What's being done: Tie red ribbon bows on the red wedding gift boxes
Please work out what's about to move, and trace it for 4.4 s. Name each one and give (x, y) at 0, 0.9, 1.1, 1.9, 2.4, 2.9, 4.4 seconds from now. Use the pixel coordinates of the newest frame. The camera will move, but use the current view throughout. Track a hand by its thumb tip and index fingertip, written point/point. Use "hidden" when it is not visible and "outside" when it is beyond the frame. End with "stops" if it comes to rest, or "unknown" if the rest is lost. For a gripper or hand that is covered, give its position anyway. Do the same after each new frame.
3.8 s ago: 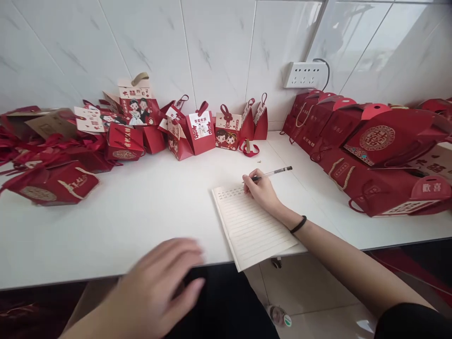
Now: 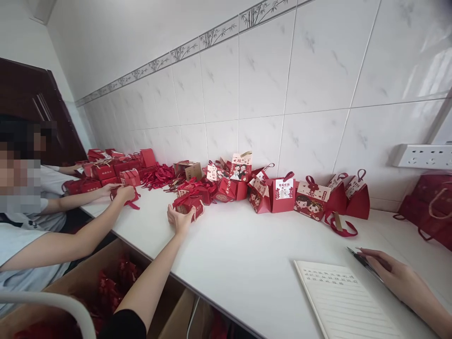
clear pen with black grip: (378, 275) (373, 261) (381, 269) (337, 245) (345, 248) (348, 248) (347, 244)
red gift box with ribbon bow and gold rope handles: (189, 208) (259, 228) (278, 223) (295, 232) (299, 233) stops
left hand: (193, 207)/(171, 203) (258, 237)/(245, 216) (279, 230)/(263, 211) (290, 249)/(284, 212) (281, 220)/(280, 218) (280, 218)/(274, 225) (280, 218)/(275, 225)
right hand: (366, 256)/(360, 254) (366, 255)/(364, 250) (375, 255)/(363, 250) (316, 229)/(325, 231) (323, 231)/(331, 234) (325, 230)/(333, 233) (328, 228)/(334, 232)

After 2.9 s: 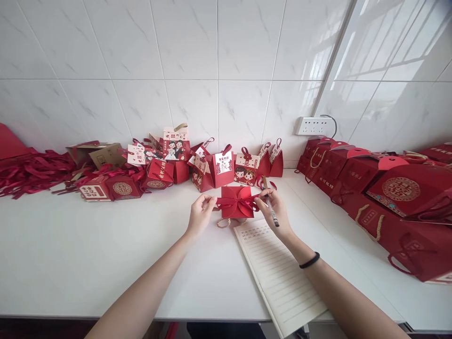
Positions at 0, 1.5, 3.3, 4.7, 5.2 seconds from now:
clear pen with black grip: (271, 207) (271, 204) (309, 160) (299, 246) (277, 272)
red gift box with ribbon bow and gold rope handles: (237, 203) (237, 203) (236, 205) (207, 253) (209, 252)
left hand: (218, 196)/(214, 204) (218, 197)/(215, 204) (193, 151)/(195, 158) (159, 239)/(153, 239) (190, 245)/(185, 256)
right hand: (256, 197)/(261, 198) (257, 195)/(262, 197) (277, 147)/(284, 149) (288, 227)/(279, 229) (265, 229)/(250, 223)

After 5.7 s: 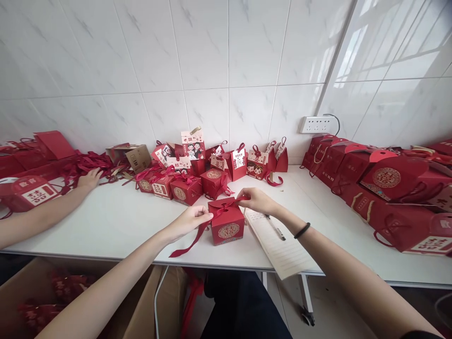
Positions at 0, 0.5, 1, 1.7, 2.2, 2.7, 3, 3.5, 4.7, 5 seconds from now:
red gift box with ribbon bow and gold rope handles: (227, 222) (227, 221) (225, 223) (231, 232) stops
left hand: (216, 214)/(209, 220) (213, 211)/(203, 221) (210, 211)/(200, 222) (216, 220)/(211, 224) (224, 208)/(229, 210) (228, 196)/(228, 198) (226, 212)/(224, 212) (230, 210)/(234, 221) (218, 209)/(219, 215) (218, 221)/(219, 226)
right hand: (235, 203)/(237, 203) (240, 206)/(250, 212) (245, 207)/(247, 215) (231, 209)/(227, 216) (229, 210)/(228, 209) (228, 212)/(236, 207) (230, 209)/(237, 209) (233, 209)/(233, 211) (247, 215)/(241, 219) (250, 217)/(244, 222)

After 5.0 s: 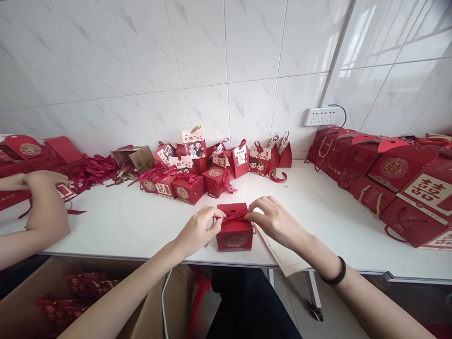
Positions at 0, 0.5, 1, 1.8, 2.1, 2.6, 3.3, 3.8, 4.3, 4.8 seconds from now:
red gift box with ribbon bow and gold rope handles: (234, 229) (235, 229) (236, 230) (236, 230) (235, 229) (235, 229) (236, 229) (236, 229) (237, 236) (237, 239)
left hand: (220, 219)/(221, 224) (220, 225)/(222, 228) (217, 224)/(221, 228) (231, 217)/(233, 216) (231, 212)/(235, 213) (227, 212)/(227, 209) (223, 213)/(213, 224) (221, 216)/(214, 226) (223, 222)/(212, 231) (220, 226)/(229, 222)
right hand: (252, 214)/(246, 219) (241, 204)/(242, 209) (215, 206)/(221, 212) (235, 187)/(239, 196) (250, 217)/(258, 227) (241, 193)/(243, 192) (240, 212)/(249, 220) (248, 213)/(257, 221) (254, 208)/(257, 212) (225, 213)/(224, 216)

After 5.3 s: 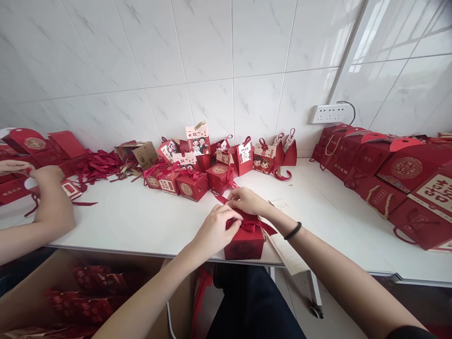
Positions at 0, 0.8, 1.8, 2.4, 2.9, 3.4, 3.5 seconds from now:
red gift box with ribbon bow and gold rope handles: (244, 237) (244, 236) (244, 237) (245, 237) (245, 234) (228, 234) (227, 234)
left hand: (238, 221)/(244, 224) (238, 220)/(246, 214) (232, 217)/(224, 228) (232, 219)/(222, 228) (234, 236)/(223, 216) (212, 233)/(204, 210) (221, 250)/(208, 210)
right hand: (227, 203)/(228, 206) (252, 198)/(253, 204) (248, 224)/(262, 231) (258, 218)/(267, 228) (266, 215)/(261, 209) (270, 252)/(265, 262) (278, 248)/(275, 263)

